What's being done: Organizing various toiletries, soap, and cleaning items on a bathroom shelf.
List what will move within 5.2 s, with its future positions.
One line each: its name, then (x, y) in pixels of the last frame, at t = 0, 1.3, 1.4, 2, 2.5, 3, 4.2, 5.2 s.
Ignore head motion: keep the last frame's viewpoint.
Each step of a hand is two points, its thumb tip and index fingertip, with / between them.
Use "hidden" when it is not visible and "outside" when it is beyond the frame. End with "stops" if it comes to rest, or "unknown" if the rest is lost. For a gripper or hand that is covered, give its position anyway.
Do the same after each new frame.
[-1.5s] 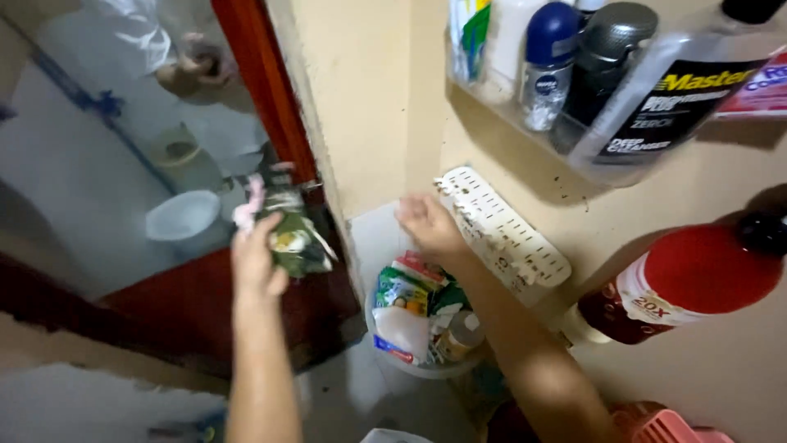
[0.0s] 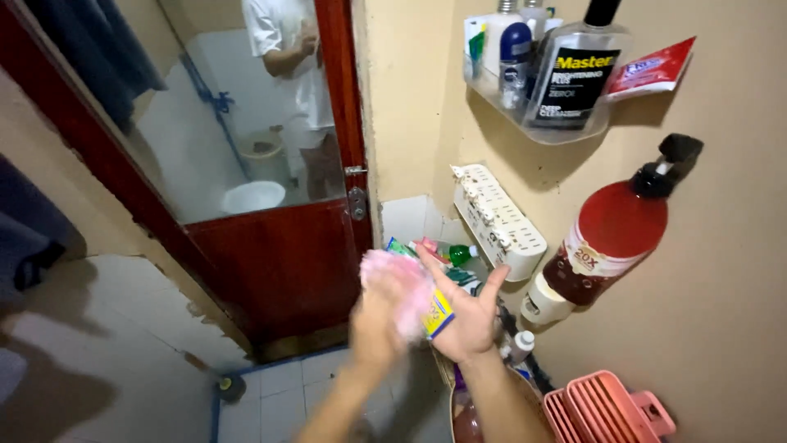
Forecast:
pink and dark green cleaning rag: (396, 285) (317, 244) (289, 203) (328, 244) (361, 277) (434, 293) (389, 40) (473, 17)
green and white shampoo sachet: (421, 293) (333, 227) (335, 229) (372, 254) (383, 248) (388, 245) (429, 41) (477, 31)
left hand: (411, 316)/(413, 286) (325, 257)/(326, 233) (295, 224)/(301, 204) (342, 271)/(347, 243) (371, 292)/(375, 266) (429, 300)/(436, 264) (432, 30)/(430, 36) (499, 2)/outside
right hand: (513, 267)/(413, 249) (400, 216)/(340, 201) (368, 223)/(345, 204) (405, 231)/(352, 220) (460, 257)/(381, 236) (498, 262)/(425, 239) (413, 103)/(436, 58) (447, 73)/(469, 24)

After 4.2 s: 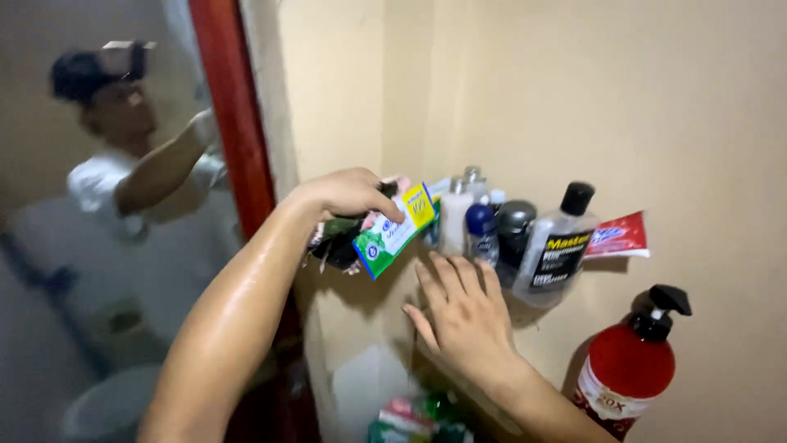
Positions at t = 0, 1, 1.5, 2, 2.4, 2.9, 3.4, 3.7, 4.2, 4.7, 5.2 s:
pink and dark green cleaning rag: (347, 231) (409, 186) (406, 184) (403, 189) (321, 252) outside outside outside outside outside outside
green and white shampoo sachet: (396, 230) (420, 199) (423, 198) (423, 203) (428, 228) stops
green and white shampoo sachet: hidden hidden hidden hidden hidden (385, 426) (402, 437) outside outside outside outside
left hand: (397, 220)/(389, 220) (434, 173)/(449, 168) (437, 174)/(449, 165) (437, 174)/(444, 176) (331, 218)/(333, 216) outside outside outside outside outside outside
right hand: (408, 310)/(423, 259) (416, 253)/(429, 208) (417, 255)/(431, 211) (419, 258)/(432, 215) (412, 336)/(408, 315) (401, 436)/(413, 423) (416, 418)/(411, 422) outside outside outside outside

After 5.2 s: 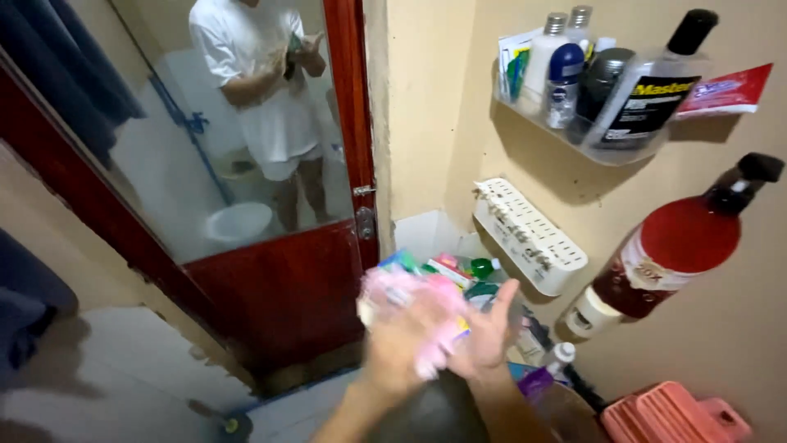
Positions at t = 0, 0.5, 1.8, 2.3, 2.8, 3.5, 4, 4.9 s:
pink and dark green cleaning rag: (413, 310) (395, 301) (443, 382) (505, 369) (512, 328) (492, 327) (453, 244) (456, 69)
green and white shampoo sachet: (424, 293) (391, 253) (469, 337) (469, 332) (446, 289) (501, 277) (495, 205) (486, 74)
left hand: (435, 342)/(445, 309) (401, 325)/(417, 299) (453, 365)/(442, 350) (502, 384)/(510, 354) (522, 353)/(531, 312) (498, 325)/(505, 302) (487, 171)/(502, 179) (506, 49)/(500, 39)
right hand: (512, 281)/(418, 268) (478, 267)/(396, 251) (512, 308)/(451, 304) (536, 312)/(477, 309) (527, 296)/(483, 286) (553, 257)/(489, 237) (511, 259)/(559, 156) (448, 122)/(493, 68)

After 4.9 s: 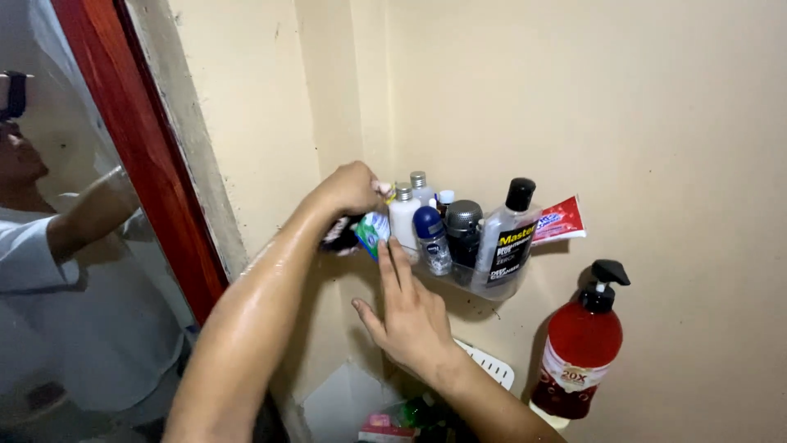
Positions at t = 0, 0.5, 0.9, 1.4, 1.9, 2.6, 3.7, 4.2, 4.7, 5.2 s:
pink and dark green cleaning rag: (343, 233) (360, 220) (364, 225) (359, 218) (306, 361) outside outside outside outside outside
green and white shampoo sachet: (374, 230) (386, 214) (388, 222) (387, 219) (384, 236) stops
green and white shampoo sachet: hidden hidden hidden hidden outside outside (425, 440) outside outside outside
left hand: (387, 207)/(377, 197) (390, 189)/(401, 178) (395, 198)/(407, 192) (396, 196)/(402, 189) (282, 305)/(276, 303) outside outside outside outside outside
right hand: (360, 305)/(389, 242) (362, 295)/(389, 241) (366, 297)/(394, 243) (370, 307)/(387, 249) outside/(412, 436) outside outside outside outside outside

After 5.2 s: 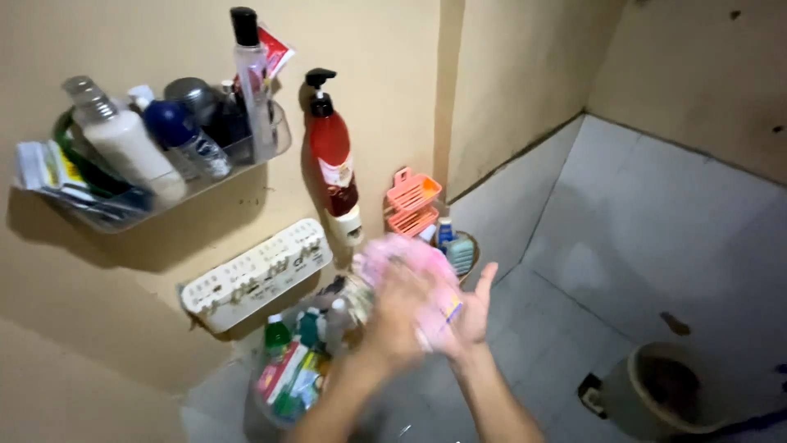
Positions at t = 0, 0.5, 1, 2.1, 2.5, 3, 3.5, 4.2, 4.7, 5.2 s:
pink and dark green cleaning rag: (406, 285) (402, 262) (413, 299) (415, 253) (383, 267) (236, 253) (72, 200) (31, 142) (41, 190) (37, 191)
green and white shampoo sachet: (448, 308) (453, 295) (449, 284) (458, 288) (432, 280) (238, 210) (118, 144) outside (39, 103) hidden
left hand: (436, 320)/(438, 280) (440, 300)/(436, 266) (427, 281)/(419, 271) (428, 267)/(424, 242) (392, 256)/(384, 252) (248, 207)/(244, 195) (21, 141)/(13, 163) outside (21, 125)/(21, 110) (43, 135)/(40, 129)
right hand: (502, 268)/(414, 261) (522, 252)/(430, 250) (448, 284)/(443, 259) (522, 263)/(440, 253) (498, 257)/(431, 245) (349, 237)/(285, 142) (80, 225)/(58, 209) (82, 226)/(88, 158) (99, 217)/(72, 164) (113, 210)/(58, 165)

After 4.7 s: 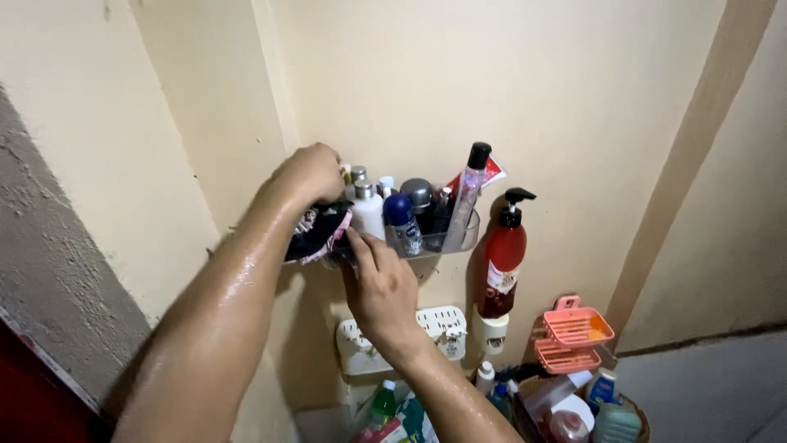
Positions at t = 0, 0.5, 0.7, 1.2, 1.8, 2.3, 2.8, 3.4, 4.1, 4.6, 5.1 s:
pink and dark green cleaning rag: (317, 231) (314, 231) (321, 224) (317, 223) (316, 226) (296, 351) outside outside (538, 442) outside outside
green and white shampoo sachet: (344, 180) hidden hidden hidden hidden (346, 227) (346, 227) (346, 227) (346, 227) (346, 227) hidden
left hand: (328, 190)/(331, 180) (335, 198)/(333, 192) (339, 177)/(331, 169) (335, 184)/(333, 174) (336, 192)/(338, 183) (311, 306)/(295, 300) outside outside/(327, 433) outside outside outside
right hand: (347, 267)/(352, 230) (356, 265)/(344, 228) (354, 261)/(347, 229) (358, 260)/(349, 231) (356, 261)/(349, 236) (445, 374)/(448, 355) outside/(442, 430) (428, 434)/(428, 432) outside/(554, 442) outside outside

